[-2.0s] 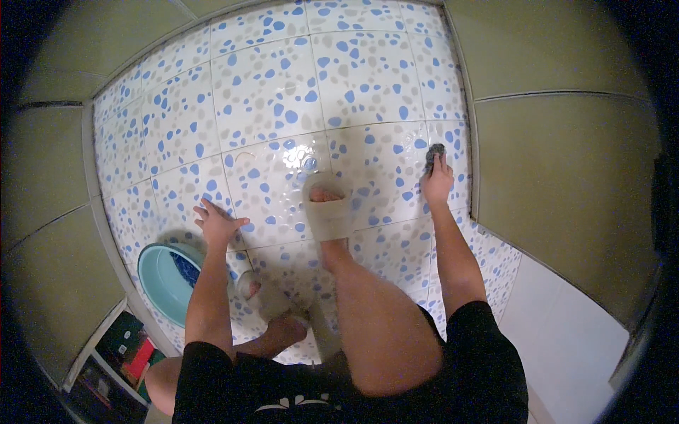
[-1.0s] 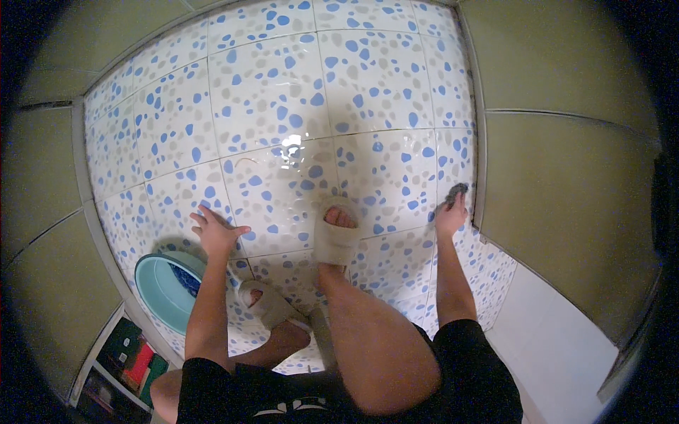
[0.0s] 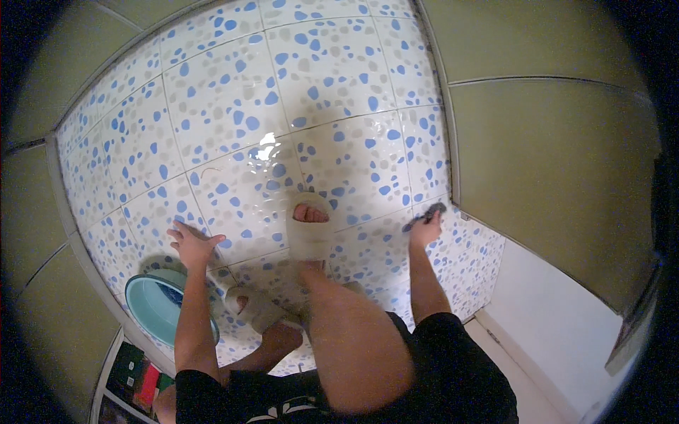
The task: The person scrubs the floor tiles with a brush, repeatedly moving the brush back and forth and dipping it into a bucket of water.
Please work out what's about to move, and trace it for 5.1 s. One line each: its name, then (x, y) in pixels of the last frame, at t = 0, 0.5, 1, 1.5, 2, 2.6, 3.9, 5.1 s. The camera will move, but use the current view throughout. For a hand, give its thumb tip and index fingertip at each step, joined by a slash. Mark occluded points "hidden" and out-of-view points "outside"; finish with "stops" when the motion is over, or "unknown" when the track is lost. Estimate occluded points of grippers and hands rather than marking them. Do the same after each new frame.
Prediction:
dark steel wool scrubber: (433, 213) (377, 185) (345, 181) (409, 185) (270, 166) (387, 162) (410, 135) (391, 88)
right hand: (425, 216)/(436, 206) (380, 206)/(380, 185) (348, 199)/(352, 180) (399, 196)/(411, 178) (282, 185)/(274, 163) (380, 178)/(386, 157) (412, 146)/(415, 132) (384, 99)/(390, 83)

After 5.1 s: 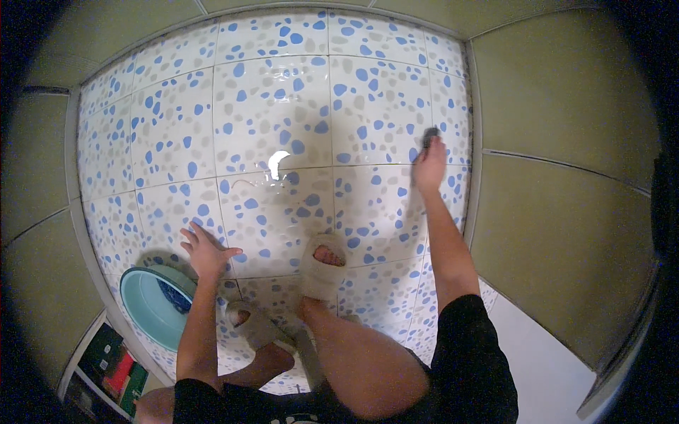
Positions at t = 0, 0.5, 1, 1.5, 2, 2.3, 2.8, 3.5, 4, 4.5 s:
dark steel wool scrubber: (430, 141) (301, 138) (358, 104) (363, 109) (316, 187) (259, 189) (296, 166) (235, 181) (240, 157) (336, 147)
left hand: (240, 253)/(190, 223) (242, 253)/(190, 224) (246, 252)/(195, 222) (248, 251)/(198, 220) (255, 256)/(204, 237) (258, 257)/(207, 238) (260, 255)/(213, 244) (263, 272)/(214, 257) stops
right hand: (422, 150)/(430, 135) (320, 143)/(311, 126) (364, 121)/(362, 102) (359, 126)/(358, 104) (331, 202)/(317, 180) (277, 198)/(259, 182) (308, 179)/(298, 158) (262, 185)/(240, 176) (258, 170)/(240, 157) (336, 163)/(332, 140)

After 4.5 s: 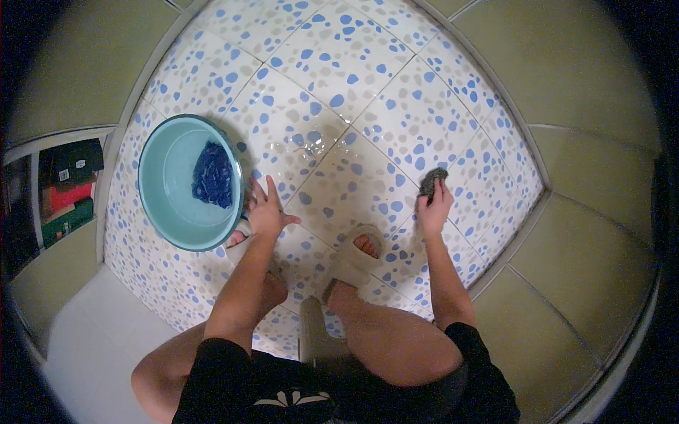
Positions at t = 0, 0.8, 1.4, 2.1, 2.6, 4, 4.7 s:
dark steel wool scrubber: (433, 183) (441, 195) (415, 174) (454, 183) (409, 133) (468, 116) (503, 174)
left hand: (295, 221)/(265, 175) (293, 222)/(263, 175) (295, 220)/(265, 172) (296, 183)/(261, 141) (293, 183)/(256, 141) (291, 185)/(254, 145) (287, 187)/(252, 144)
right hand: (423, 193)/(434, 177) (429, 203)/(439, 188) (417, 192)/(415, 171) (446, 197)/(457, 179) (407, 152)/(409, 131) (461, 126)/(468, 114) (492, 174)/(498, 166)

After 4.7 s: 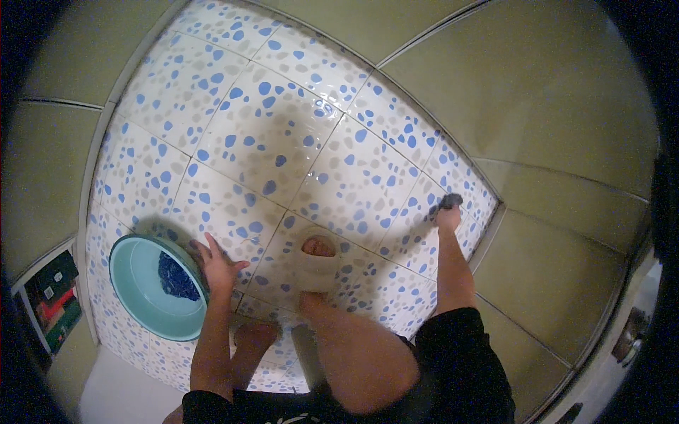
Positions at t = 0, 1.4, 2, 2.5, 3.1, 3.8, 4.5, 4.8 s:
dark steel wool scrubber: (450, 202) (267, 172) (282, 145) (281, 147) (358, 153) (263, 144) (271, 105) (256, 117)
left hand: (243, 266)/(202, 234) (249, 265)/(205, 234) (236, 249)/(195, 231) (200, 242)/(164, 229) (195, 229)/(153, 209) (191, 230)/(149, 212) stops
right hand: (438, 206)/(444, 195) (284, 182)/(271, 169) (293, 161)/(282, 140) (291, 159)/(282, 144) (358, 173)/(359, 150) (281, 160)/(265, 147) (285, 123)/(273, 103) (272, 131)/(256, 117)

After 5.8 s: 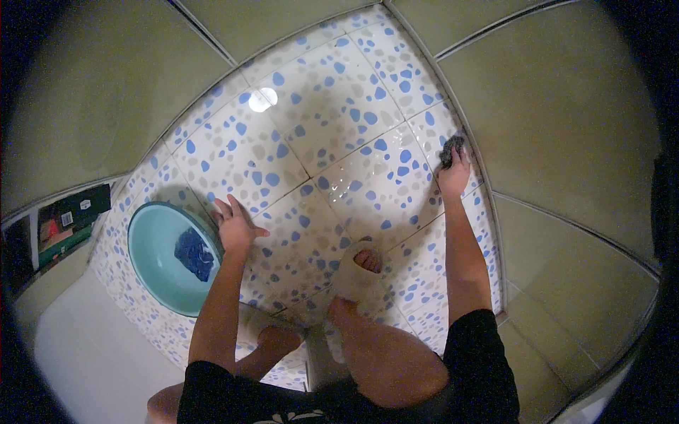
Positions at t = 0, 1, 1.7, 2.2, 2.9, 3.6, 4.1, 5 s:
dark steel wool scrubber: (452, 151) (382, 129) (351, 119) (428, 101) (430, 108) (359, 134) (379, 146) (437, 113)
left hand: (266, 234)/(226, 194) (261, 205)/(226, 158) (261, 206)/(231, 158) (261, 207)/(232, 158) (260, 206)/(232, 158) (273, 205)/(246, 158) (269, 219)/(242, 182) (258, 200)/(224, 157)
right hand: (442, 163)/(448, 144) (388, 143)/(386, 129) (365, 133)/(356, 117) (425, 116)/(427, 97) (427, 119)/(427, 104) (367, 146)/(364, 127) (381, 165)/(377, 142) (427, 124)/(439, 110)

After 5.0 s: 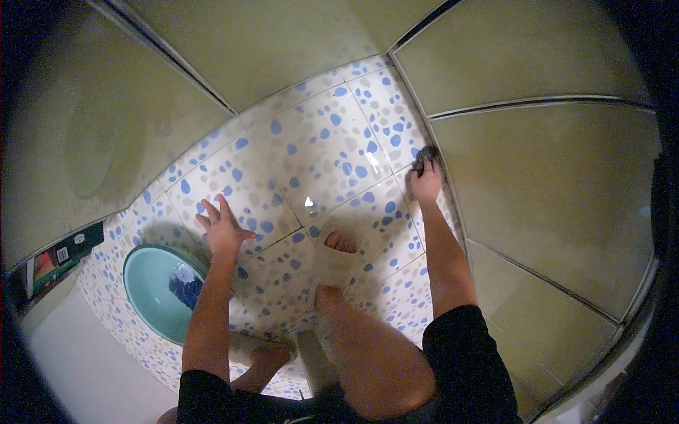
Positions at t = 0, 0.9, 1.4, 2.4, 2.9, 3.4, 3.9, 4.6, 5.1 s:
dark steel wool scrubber: (424, 160) (372, 123) (413, 130) (396, 93) (363, 77) (369, 73) (368, 73) (305, 100) (381, 103)
right hand: (413, 170)/(426, 156) (371, 143)/(380, 122) (407, 144)/(418, 128) (398, 103)/(400, 91) (370, 86)/(367, 73) (376, 82)/(376, 67) (375, 80)/(369, 65) (310, 108)/(303, 98) (380, 123)/(378, 105)

